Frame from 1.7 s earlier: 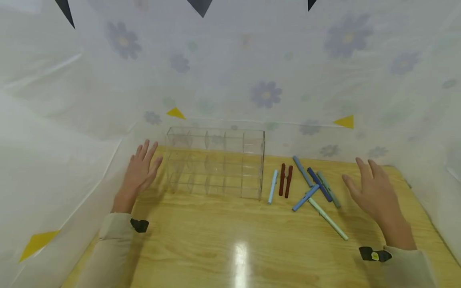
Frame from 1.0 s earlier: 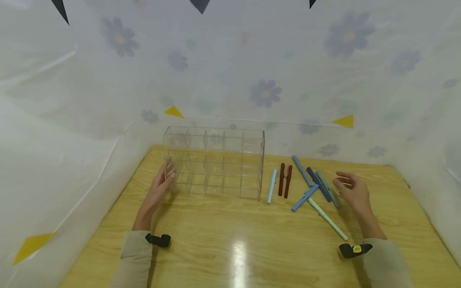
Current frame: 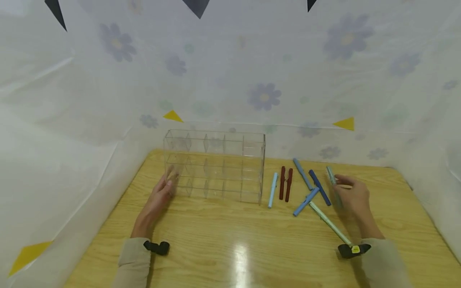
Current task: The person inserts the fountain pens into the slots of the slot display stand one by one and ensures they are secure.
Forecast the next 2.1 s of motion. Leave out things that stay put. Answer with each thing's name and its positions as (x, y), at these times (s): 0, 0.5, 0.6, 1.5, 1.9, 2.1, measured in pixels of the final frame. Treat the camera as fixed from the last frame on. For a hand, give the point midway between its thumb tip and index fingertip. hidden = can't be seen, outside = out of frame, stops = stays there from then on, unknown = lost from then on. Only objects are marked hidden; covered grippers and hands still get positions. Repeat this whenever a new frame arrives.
dark green fountain pen: (334, 186) (336, 183) (336, 183) (313, 174) (300, 168) (290, 161)
right hand: (336, 180) (339, 172) (338, 171) (320, 162) (310, 155) (301, 148)

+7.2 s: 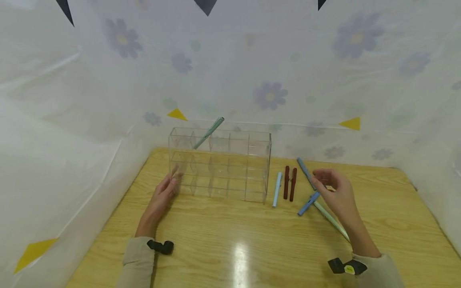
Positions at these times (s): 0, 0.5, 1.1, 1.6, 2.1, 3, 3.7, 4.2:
light green fountain pen: (332, 221) (332, 221) (332, 222) (331, 222) (325, 213) (300, 179) (280, 150) (264, 128)
right hand: (315, 176) (325, 197) (322, 210) (322, 210) (320, 194) (305, 159) (288, 130) (276, 111)

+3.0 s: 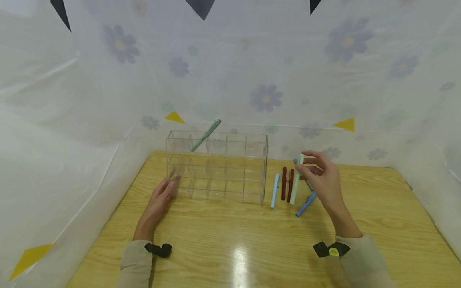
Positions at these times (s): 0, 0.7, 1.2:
light green fountain pen: (297, 179) (276, 151) (260, 130)
right hand: (302, 159) (284, 131) (272, 113)

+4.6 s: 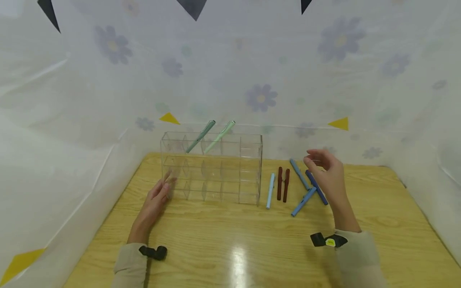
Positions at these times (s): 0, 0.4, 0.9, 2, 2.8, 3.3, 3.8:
navy blue fountain pen: (317, 187) (317, 187) (316, 187) (319, 182) (317, 177) (303, 164) (291, 144)
right hand: (308, 156) (317, 166) (319, 175) (319, 176) (318, 164) (313, 148) (303, 128)

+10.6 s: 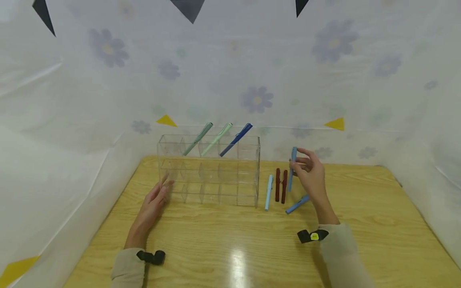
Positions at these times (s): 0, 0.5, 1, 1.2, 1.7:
gray-blue fountain pen: (292, 169) (282, 165) (257, 158) (246, 157) (222, 152)
right hand: (297, 155) (290, 149) (269, 143) (259, 142) (237, 140)

